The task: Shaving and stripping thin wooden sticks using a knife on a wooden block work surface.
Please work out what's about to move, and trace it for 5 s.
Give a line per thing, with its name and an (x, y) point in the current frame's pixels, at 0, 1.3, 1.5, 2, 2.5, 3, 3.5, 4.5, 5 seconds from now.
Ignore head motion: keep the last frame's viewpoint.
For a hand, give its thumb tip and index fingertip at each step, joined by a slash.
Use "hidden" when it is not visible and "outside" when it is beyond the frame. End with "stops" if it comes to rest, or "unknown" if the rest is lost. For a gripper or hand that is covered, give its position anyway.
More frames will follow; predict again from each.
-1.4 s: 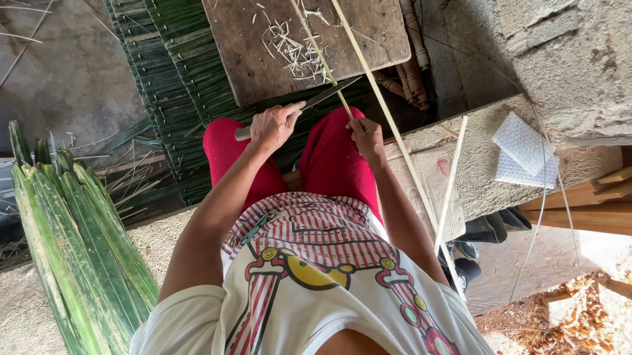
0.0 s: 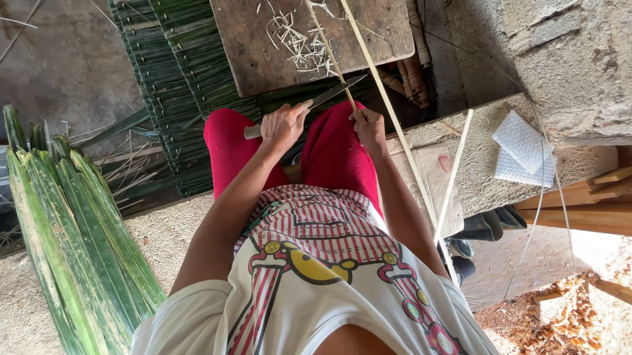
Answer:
long kitchen knife: (307, 106) (310, 113) (310, 110) (299, 100) (308, 112) (304, 105) (286, 90) (321, 117) (332, 118)
thin wooden stick: (337, 69) (333, 69) (333, 68) (331, 67) (329, 69) (330, 69) (329, 67) (322, 62) (319, 84)
left hand: (306, 110)/(308, 106) (308, 119)/(315, 113) (309, 114)/(312, 110) (302, 102)/(307, 97) (307, 117)/(314, 110) (301, 110)/(309, 104) (284, 92)/(290, 84) (317, 118)/(316, 116) (328, 118)/(330, 116)
right hand: (357, 111)/(350, 119) (354, 113)/(347, 119) (354, 113)/(347, 119) (352, 113)/(346, 118) (353, 113)/(346, 120) (353, 115)/(347, 121) (352, 115)/(345, 121) (352, 117)/(345, 122) (346, 139)/(340, 143)

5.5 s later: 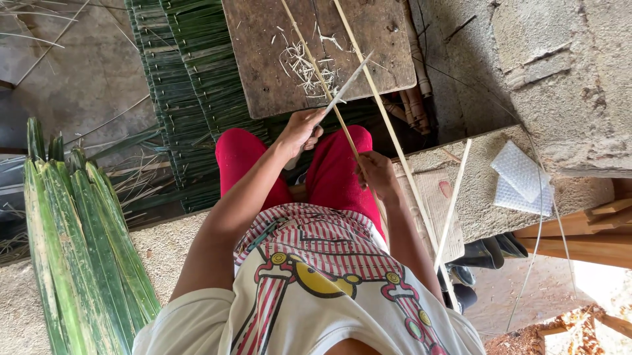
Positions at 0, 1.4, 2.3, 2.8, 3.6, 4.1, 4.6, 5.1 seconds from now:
long kitchen knife: (327, 110) (295, 119) (297, 115) (288, 97) (293, 106) (303, 115) (289, 99) (301, 111)
thin wooden stick: (331, 99) (328, 83) stops
left hand: (325, 110)/(326, 112) (296, 122)/(300, 114) (299, 116)/(298, 110) (291, 98)/(296, 92) (299, 108)/(301, 106) (302, 116)/(307, 113) (293, 101)/(295, 96) (302, 114)/(306, 111)
right hand: (361, 157)/(355, 157) (349, 130)/(345, 133) (348, 131)/(343, 136) (352, 128)/(346, 135) stops

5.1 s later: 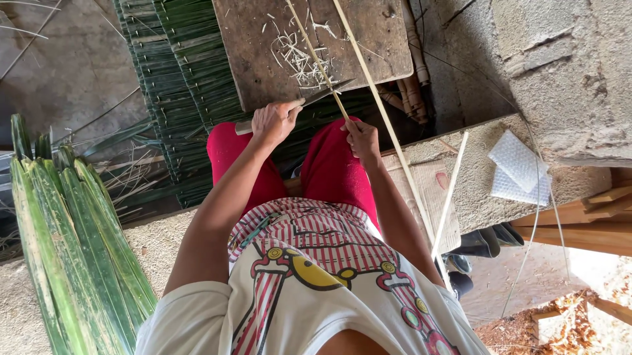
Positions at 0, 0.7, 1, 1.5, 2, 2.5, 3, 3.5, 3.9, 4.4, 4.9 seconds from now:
long kitchen knife: (296, 106) (299, 120) (301, 114) (275, 76) (300, 116) (278, 95) (298, 111) (296, 107) (293, 104) (306, 122) (308, 114)
left hand: (298, 109)/(301, 106) (300, 123)/(303, 120) (303, 117)/(302, 115) (277, 81)/(283, 75) (301, 116)/(306, 112) (290, 95)/(297, 89) (299, 114)/(305, 108) (298, 108)/(302, 105) (298, 106)/(303, 100) (306, 124)/(311, 121) (310, 118)/(313, 112)

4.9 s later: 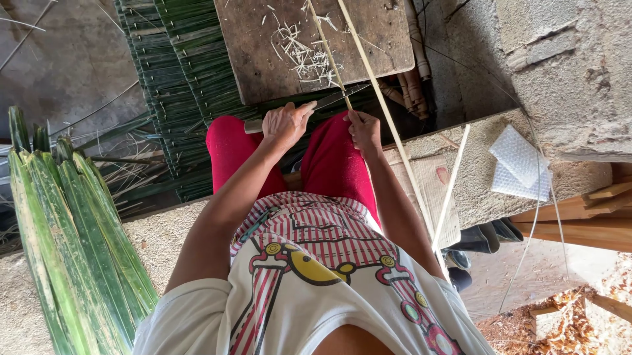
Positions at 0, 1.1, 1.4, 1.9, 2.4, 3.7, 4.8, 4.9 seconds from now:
long kitchen knife: (308, 107) (305, 105) (274, 78) (339, 108) (317, 83) (299, 111) (298, 107) (300, 105)
thin wooden stick: (336, 70) (331, 70) (329, 66) (331, 90) (330, 85) (331, 81) stops
left hand: (309, 111)/(312, 105) (305, 107)/(310, 103) (287, 68)/(285, 59) (346, 117)/(338, 126) (324, 85)/(317, 100) (298, 111)/(301, 106) stops
right hand: (352, 110)/(346, 119) (350, 112)/(345, 121) (351, 113)/(346, 120) (346, 122)/(346, 121) (353, 138)/(351, 140) (353, 128)/(347, 134) stops

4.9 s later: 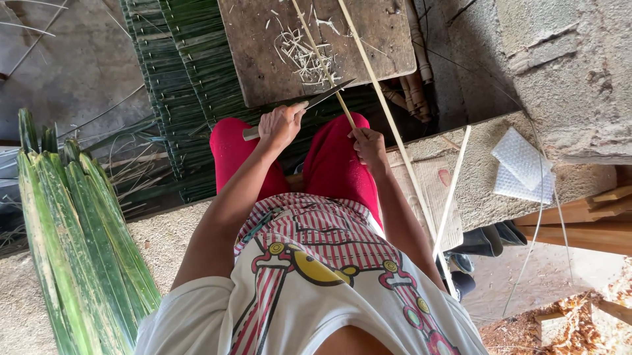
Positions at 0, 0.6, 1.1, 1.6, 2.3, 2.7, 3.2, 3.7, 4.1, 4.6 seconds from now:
long kitchen knife: (301, 107) (299, 106) (276, 77) (305, 121) (279, 80) (305, 115) (307, 113) (302, 104) (288, 95) (306, 119)
left hand: (301, 111)/(305, 106) (298, 107)/(304, 104) (278, 82)/(284, 74) (304, 123)/(309, 117) (281, 86)/(285, 77) (304, 117)/(310, 114) (306, 116)/(309, 110) (302, 109)/(307, 106) (291, 100)/(297, 91) (305, 123)/(310, 118)

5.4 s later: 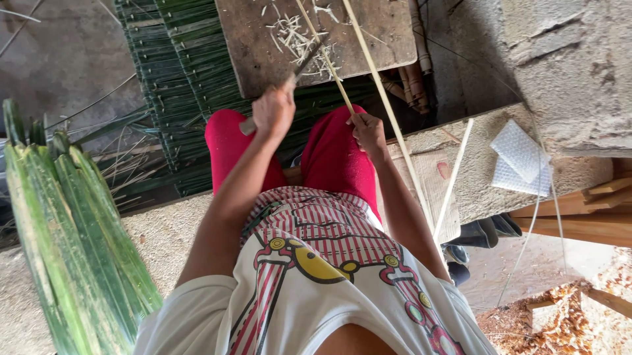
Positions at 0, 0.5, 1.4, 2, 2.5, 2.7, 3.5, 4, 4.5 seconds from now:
long kitchen knife: (287, 85) (305, 109) (295, 89) (298, 96) (300, 100) (280, 90) (308, 113) (308, 112) (275, 68)
left hand: (294, 90)/(293, 85) (306, 111)/(310, 108) (300, 94)/(304, 87) (302, 99)/(310, 89) (300, 107)/(304, 95) (286, 93)/(290, 82) (305, 117)/(312, 110) (306, 119)/(310, 111) (276, 72)/(278, 58)

